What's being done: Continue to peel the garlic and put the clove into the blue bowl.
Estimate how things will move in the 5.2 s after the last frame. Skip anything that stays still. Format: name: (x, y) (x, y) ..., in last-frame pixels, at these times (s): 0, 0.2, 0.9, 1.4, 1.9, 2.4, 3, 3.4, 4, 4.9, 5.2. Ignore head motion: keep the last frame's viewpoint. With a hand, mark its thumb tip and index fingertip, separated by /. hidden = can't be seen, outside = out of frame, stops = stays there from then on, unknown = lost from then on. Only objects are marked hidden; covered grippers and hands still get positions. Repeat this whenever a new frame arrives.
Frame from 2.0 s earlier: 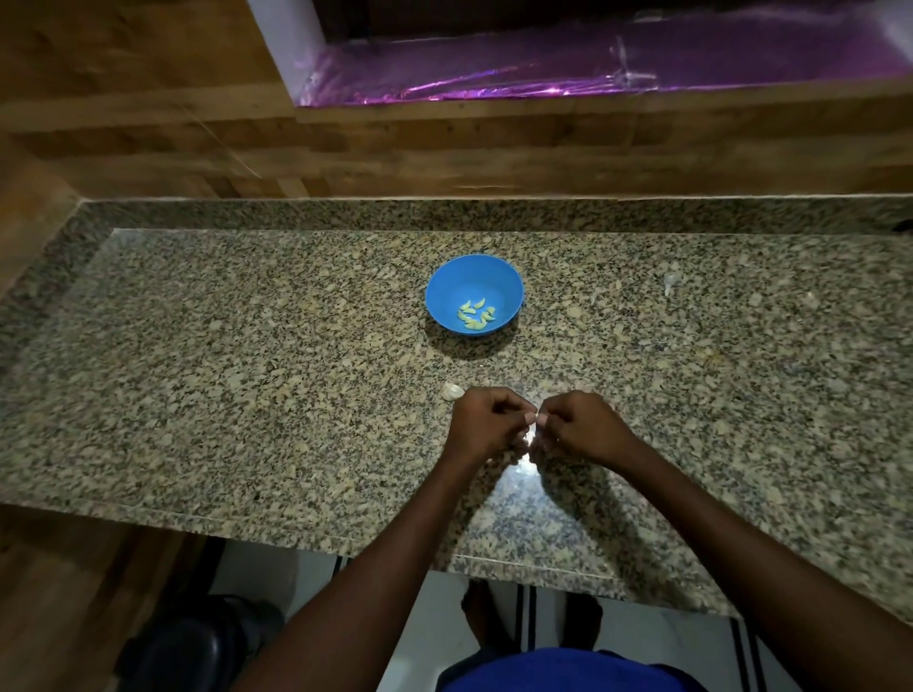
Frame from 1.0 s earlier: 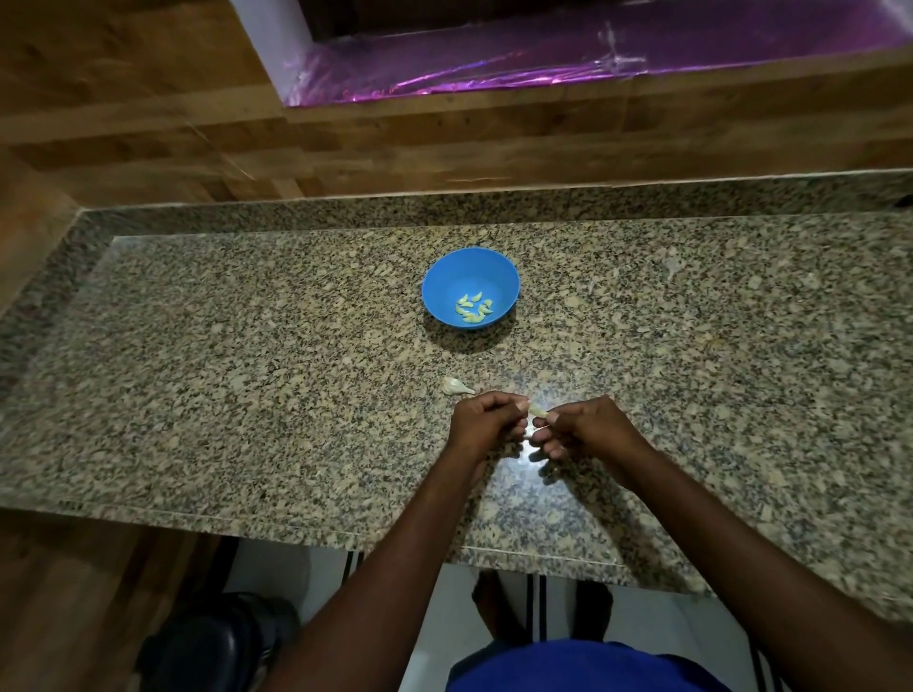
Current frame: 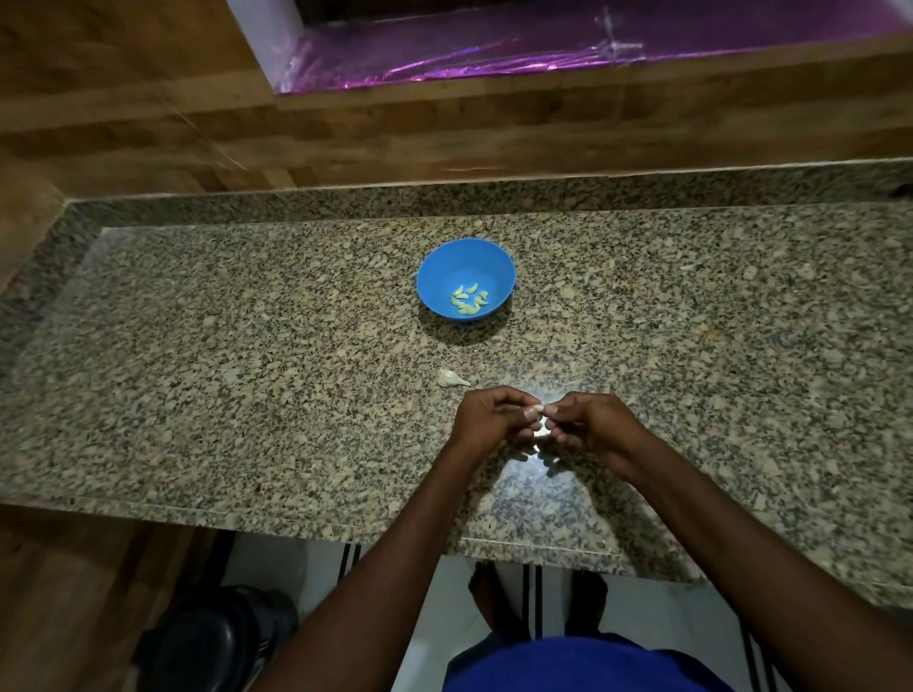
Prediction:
small garlic clove: (541, 411) (543, 411) (545, 411) (549, 413) (541, 407) (540, 400) (539, 402) (530, 411) (523, 389) stops
left hand: (534, 416)/(533, 412) (536, 416)/(535, 410) (539, 414)/(540, 409) (542, 417)/(545, 414) (541, 418)/(546, 406) (539, 411)/(538, 386) (543, 411)/(541, 398) (526, 428)/(534, 409) (513, 393)/(527, 381) (521, 425)/(530, 421) (518, 475)/(529, 462)
right hand: (547, 418)/(547, 419) (552, 419)/(547, 422) (554, 413)/(550, 422) (560, 409)/(570, 428) (561, 427)/(561, 429) (551, 404)/(550, 411) (549, 402)/(548, 412) (570, 428)/(564, 431) (561, 412)/(559, 412) (578, 431)/(570, 434) (584, 438)/(570, 439)

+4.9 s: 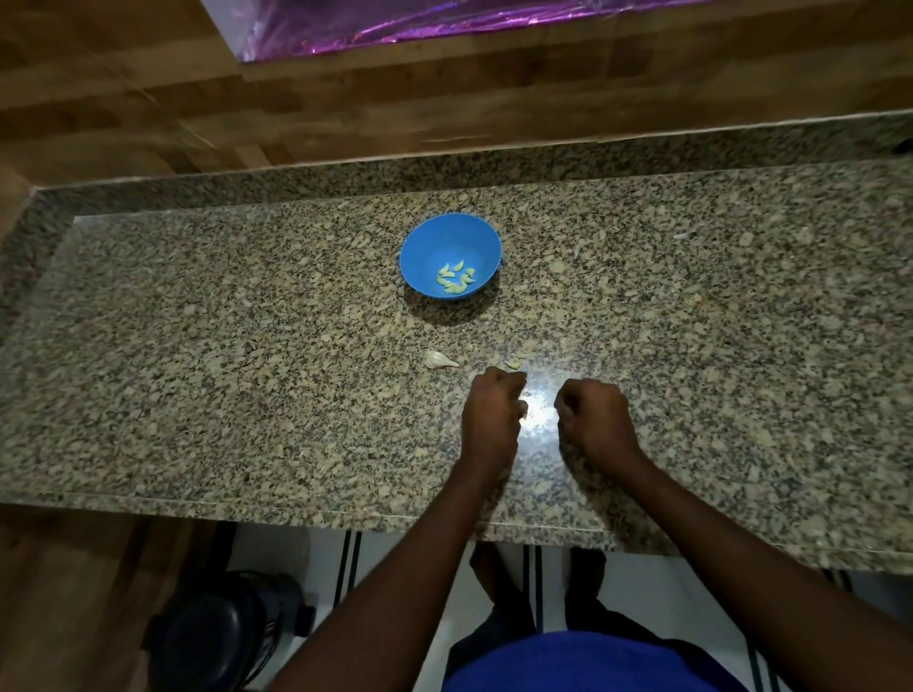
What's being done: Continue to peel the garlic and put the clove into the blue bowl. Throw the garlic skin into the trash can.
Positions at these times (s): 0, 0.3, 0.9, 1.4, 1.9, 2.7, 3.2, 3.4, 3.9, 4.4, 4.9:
bits of garlic skin: hidden hidden hidden hidden hidden outside outside outside (160, 682) (181, 642) hidden
left hand: (510, 405)/(519, 401) (508, 456)/(519, 442) (456, 421)/(472, 414) (510, 481)/(522, 461) (501, 451)/(508, 450) outside outside outside outside/(163, 683) (167, 657)/(176, 646) (119, 675)/(127, 663)
right hand: (569, 409)/(561, 412) (574, 416)/(560, 418) (544, 410)/(540, 411) (576, 420)/(561, 420) (558, 444)/(553, 447) (86, 683)/(93, 670) outside outside (161, 657)/(170, 659) (173, 636)/(187, 632) (127, 634)/(133, 648)

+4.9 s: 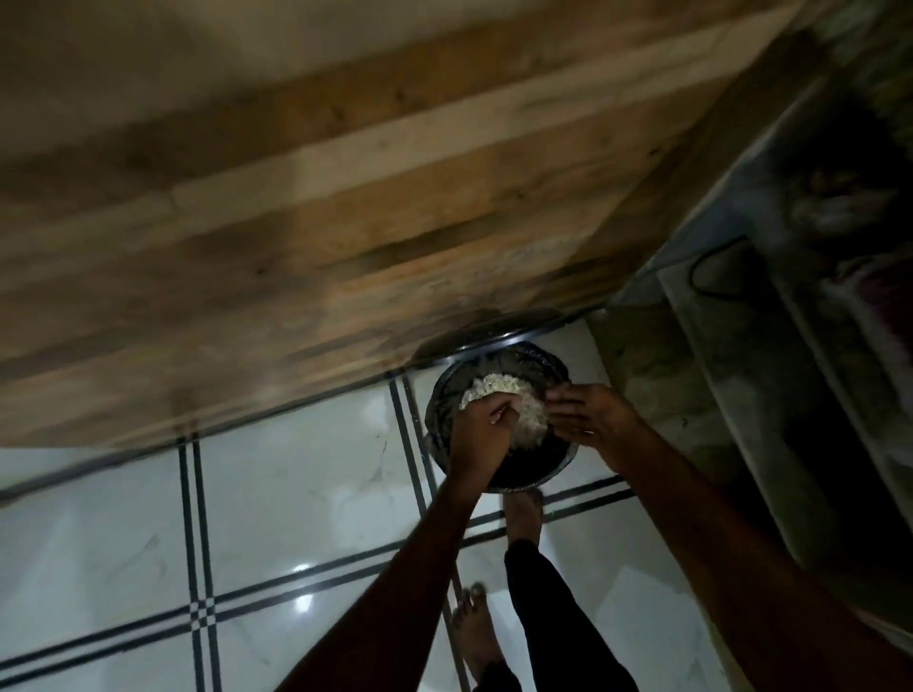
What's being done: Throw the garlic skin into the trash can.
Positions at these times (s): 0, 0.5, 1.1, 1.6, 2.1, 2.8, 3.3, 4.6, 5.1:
left hand: (513, 407)/(520, 402) outside unknown
right hand: (567, 391)/(545, 403) outside unknown

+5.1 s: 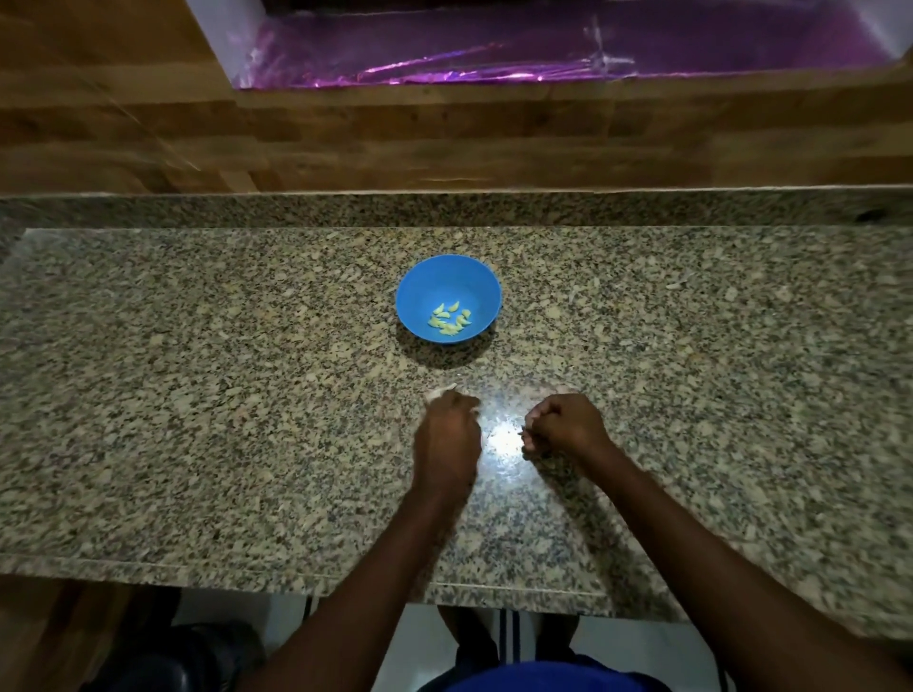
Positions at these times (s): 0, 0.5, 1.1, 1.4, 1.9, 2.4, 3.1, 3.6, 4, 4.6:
left hand: (464, 417)/(473, 402) (497, 439)/(493, 399) (494, 441)/(493, 398) (500, 437)/(501, 404) (531, 423)/(531, 427) (531, 419)/(531, 420) (519, 402)/(522, 410) (520, 411)/(519, 411) (517, 419)/(516, 422) (524, 423)/(517, 431)
right hand: (534, 428)/(533, 434) (532, 421)/(540, 415) (505, 407)/(508, 406) (546, 418)/(542, 423) (542, 423)/(548, 430) (542, 420)/(544, 432) (535, 402)/(538, 425) (533, 423)/(529, 423) (534, 435)/(528, 437) (541, 434)/(547, 436)

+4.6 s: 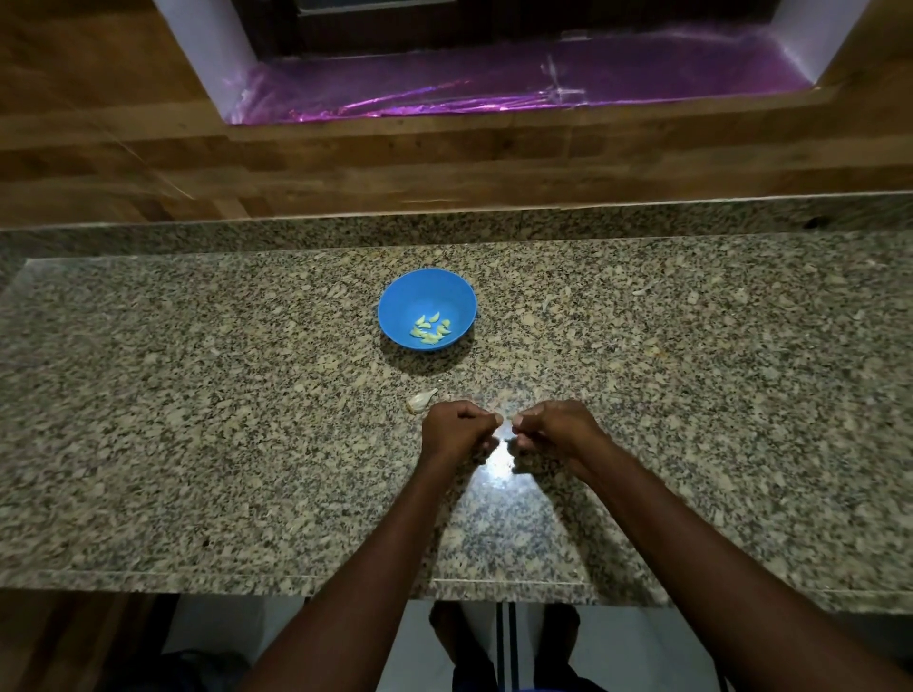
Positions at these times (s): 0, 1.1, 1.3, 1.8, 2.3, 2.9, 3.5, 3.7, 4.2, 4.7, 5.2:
small garlic clove: (501, 419) (505, 421) (506, 418) (505, 411) (501, 417) (509, 401) (507, 405) (505, 406) (505, 400) stops
left hand: (499, 421)/(493, 428) (501, 425)/(505, 417) (501, 419)/(505, 410) (499, 410)/(502, 401) (493, 418)/(497, 418) (506, 405)/(508, 395) (504, 415)/(509, 392) (504, 412)/(505, 387) (499, 397)/(498, 385) (496, 393)/(499, 385) (503, 395)/(504, 389)
right hand: (515, 430)/(521, 431) (517, 430)/(508, 430) (514, 426)/(506, 426) (515, 420)/(510, 425) (517, 421)/(520, 427) (525, 413)/(520, 423) (511, 409)/(509, 414) (512, 416)/(511, 418) (511, 409)/(507, 416) (514, 415)/(512, 418) (512, 402)/(510, 412)

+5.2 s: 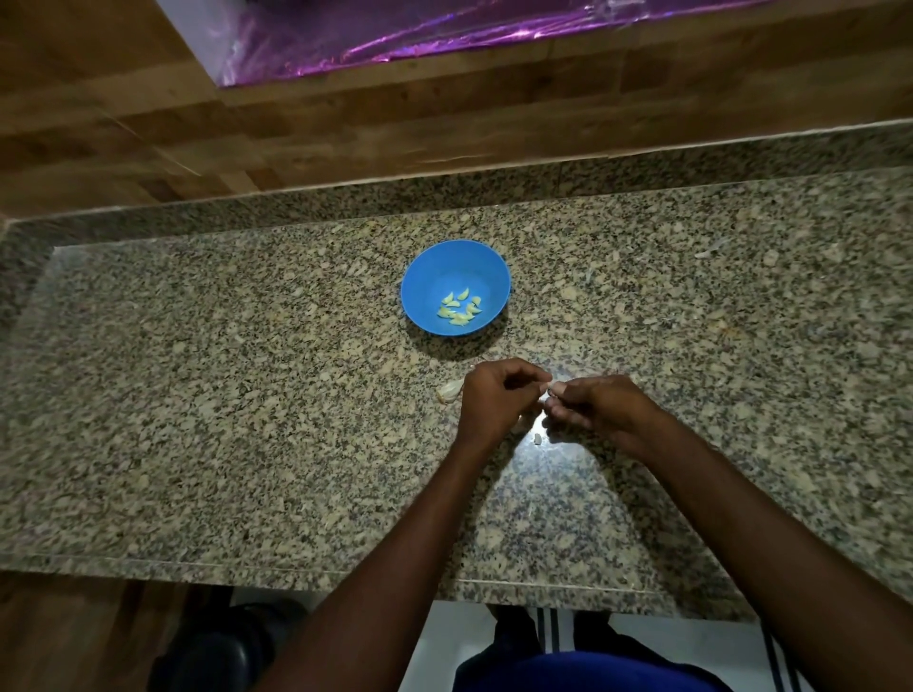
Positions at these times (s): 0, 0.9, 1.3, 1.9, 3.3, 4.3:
small garlic clove: (548, 387) (528, 380) (531, 389) (531, 389) hidden hidden
bits of garlic skin: (538, 439) (538, 439) (538, 439) hidden outside hidden
left hand: (542, 387)/(544, 380) (529, 385)/(528, 376) (513, 410)/(520, 406) (501, 461)/(509, 465) outside outside/(187, 691)
right hand: (553, 394)/(550, 403) (564, 411)/(567, 414) (569, 423)/(569, 419) (584, 450)/(580, 449) outside (176, 650)/(183, 684)

